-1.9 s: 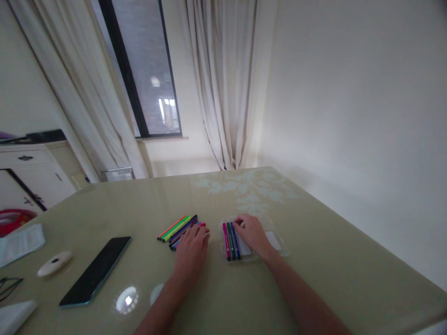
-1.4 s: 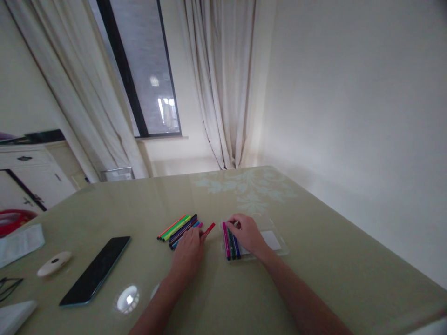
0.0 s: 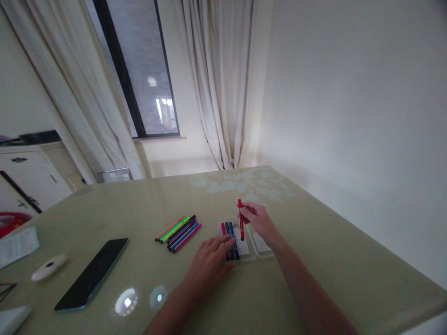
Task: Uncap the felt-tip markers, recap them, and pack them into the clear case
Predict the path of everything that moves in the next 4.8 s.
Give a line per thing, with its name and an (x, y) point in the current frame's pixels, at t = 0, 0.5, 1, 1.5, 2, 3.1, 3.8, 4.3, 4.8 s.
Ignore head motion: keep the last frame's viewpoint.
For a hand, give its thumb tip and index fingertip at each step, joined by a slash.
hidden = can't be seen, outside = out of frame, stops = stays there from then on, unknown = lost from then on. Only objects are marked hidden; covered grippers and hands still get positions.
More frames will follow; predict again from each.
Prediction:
clear plastic marker case: (251, 239) (250, 239) (249, 238) (246, 238) (242, 239) (239, 239) stops
red marker: (241, 220) (236, 237) (236, 237) (233, 238) (228, 239) stops
pink marker: (188, 237) (188, 237) (188, 237) (188, 237) (188, 237) (217, 227) (231, 236) stops
light blue marker: (185, 236) (185, 236) (185, 236) (185, 236) (185, 236) (185, 236) (185, 236) (185, 236) (195, 235)
left hand: (231, 260)/(235, 241) (227, 260)/(241, 246) (226, 266)/(245, 249) (232, 261)/(241, 248) (231, 260)/(237, 249) (214, 234)/(217, 241) (229, 260)/(234, 244) (229, 257)/(235, 249) (191, 235)/(190, 236)
right hand: (238, 209)/(236, 209) (235, 230)/(234, 228) (237, 228)/(234, 226) (233, 230)/(230, 231) (230, 230)/(227, 232) (226, 214)/(226, 220) (230, 227)/(228, 221) (229, 231)/(229, 233) (227, 224)/(226, 228)

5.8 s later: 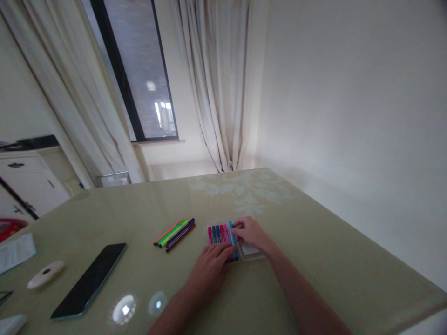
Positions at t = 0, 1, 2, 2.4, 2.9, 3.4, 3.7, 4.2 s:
brown marker: (181, 237) (187, 233) (219, 230) (218, 231) (240, 226) (232, 241) (232, 241) (229, 243)
left hand: (227, 263)/(237, 249) (183, 237)/(182, 235) (218, 241)/(219, 242) (219, 243)/(216, 242) (230, 266)/(233, 248) (226, 262)/(238, 253) (227, 263)/(239, 252) (178, 241)/(181, 240)
right hand: (231, 231)/(231, 230) (232, 228)/(230, 227) (220, 221)/(217, 223) (220, 224)/(217, 221) (240, 212)/(237, 213) (233, 231)/(232, 228) (234, 231)/(233, 231) (232, 225)/(232, 227)

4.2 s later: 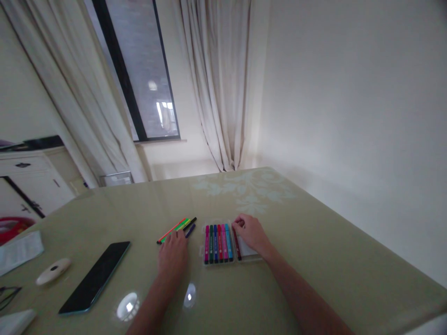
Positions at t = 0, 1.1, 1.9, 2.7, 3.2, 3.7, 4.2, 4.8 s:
clear plastic marker case: (233, 242) (227, 240) (227, 242) (226, 243) stops
dark purple marker: (188, 234) (238, 235) (234, 239) stops
black marker: (189, 224) (189, 224) (189, 224) (187, 225) (199, 226) (218, 230) (240, 231) (233, 239)
left hand: (181, 240)/(183, 239) (229, 261)/(235, 246) (228, 261)/(241, 254) (185, 234)/(188, 230) (196, 229)/(196, 230) (219, 241)/(218, 237) (230, 261)/(234, 246) (228, 261)/(239, 249)
right hand: (234, 224)/(234, 226) (237, 228)/(235, 226) (236, 234)/(235, 233) (236, 228)/(235, 231) (222, 228)/(223, 232) (221, 223)/(220, 226) (236, 220)/(237, 229) (232, 231)/(232, 232)

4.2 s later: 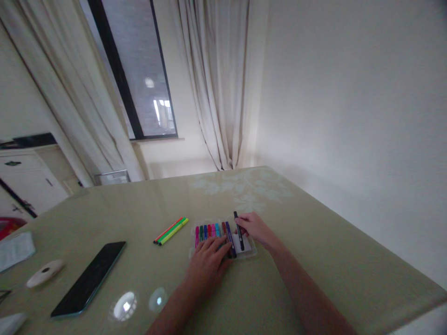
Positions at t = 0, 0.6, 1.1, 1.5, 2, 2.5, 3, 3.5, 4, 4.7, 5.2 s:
black marker: (239, 231) (231, 239) stops
yellow marker: (174, 232) (174, 232) (180, 228) (192, 225) (216, 230) (220, 227) (240, 232) (234, 237) (228, 239) stops
bright green marker: (171, 231) (171, 231) (171, 231) (171, 231) (171, 231) (171, 231) (171, 231) (171, 231) (177, 227) (190, 222) (214, 232)
left hand: (228, 261)/(233, 245) (227, 261)/(237, 248) (174, 236)/(176, 231) (188, 229)/(191, 230) (216, 238)/(216, 231) (216, 238)/(220, 230) (230, 264)/(237, 242) (230, 265)/(239, 248) (174, 234)/(178, 227) (187, 227)/(190, 230) (213, 234)/(211, 233)
right hand: (234, 219)/(235, 228) (231, 230)/(230, 231) (231, 224)/(231, 227) (224, 224)/(224, 228) (220, 220)/(219, 225) (221, 221)/(219, 222) (236, 220)/(235, 222) (234, 228)/(235, 230) (234, 221)/(235, 225) (222, 224)/(222, 229) (218, 225)/(217, 222)

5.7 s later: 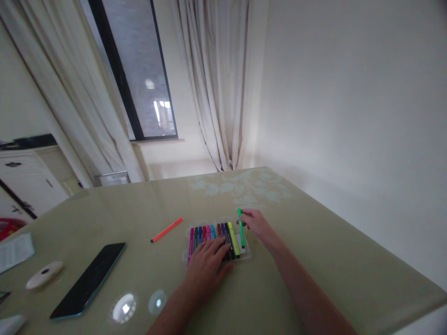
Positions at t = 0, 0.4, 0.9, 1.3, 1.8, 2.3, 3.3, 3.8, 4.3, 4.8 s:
clear plastic marker case: (217, 242) (211, 242) (212, 243) (211, 243) (211, 243) (211, 243) (211, 243) (211, 243) (212, 242) (211, 232)
light blue marker: (213, 234) (213, 234) (213, 234) (213, 234) (213, 234) (213, 234) (213, 234) (212, 238) (210, 243) hidden
brown marker: (219, 233) (219, 233) (219, 233) (219, 233) (219, 233) (219, 233) (219, 233) (219, 233) (219, 243) hidden
dark purple marker: (223, 233) (223, 233) (223, 233) (223, 233) (223, 233) (223, 233) (223, 233) (223, 233) (223, 243) hidden
bright green marker: (242, 229) (232, 238) (232, 239) (233, 241) (233, 241) (233, 241) (233, 241) (233, 241) (233, 239) hidden
orange marker: (166, 231) (166, 231) (166, 231) (168, 230) (215, 226) (218, 226) (236, 237) (237, 239) (236, 238) (212, 225)
left hand: (228, 264)/(232, 246) (227, 262)/(236, 248) (229, 263)/(239, 251) (165, 233)/(164, 227) (208, 235)/(209, 232) (212, 238)/(215, 235) (234, 267)/(244, 252) (208, 237)/(208, 236) (185, 222)/(186, 226) (215, 240)/(214, 226)
right hand: (240, 218)/(235, 219) (233, 228)/(230, 222) (231, 231)/(231, 232) (234, 221)/(233, 223) (218, 225)/(216, 226) (223, 219)/(219, 216) (236, 230)/(235, 225) (236, 227)/(236, 226) (235, 221)/(233, 224) (218, 226)/(215, 220)

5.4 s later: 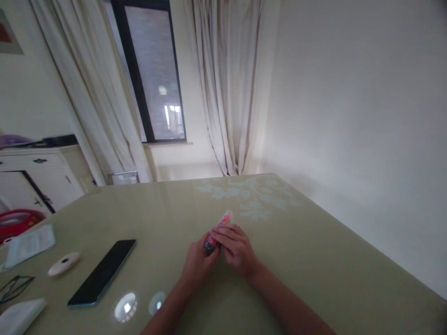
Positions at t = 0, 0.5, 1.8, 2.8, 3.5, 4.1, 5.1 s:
clear plastic marker case: (218, 234) (220, 233) (232, 242) (280, 221) (280, 221) (275, 220) (220, 241)
left hand: (220, 244)/(220, 242) (221, 243)/(221, 241) (228, 264)/(225, 230) (229, 268)/(234, 254) (227, 253)/(231, 251) (226, 241)/(222, 256) (219, 242)/(224, 228)
right hand: (221, 242)/(209, 232) (224, 239)/(212, 229) (232, 233)/(228, 224) (207, 254)/(199, 249) (210, 247)/(204, 246) (267, 216)/(271, 210) (225, 245)/(222, 227)

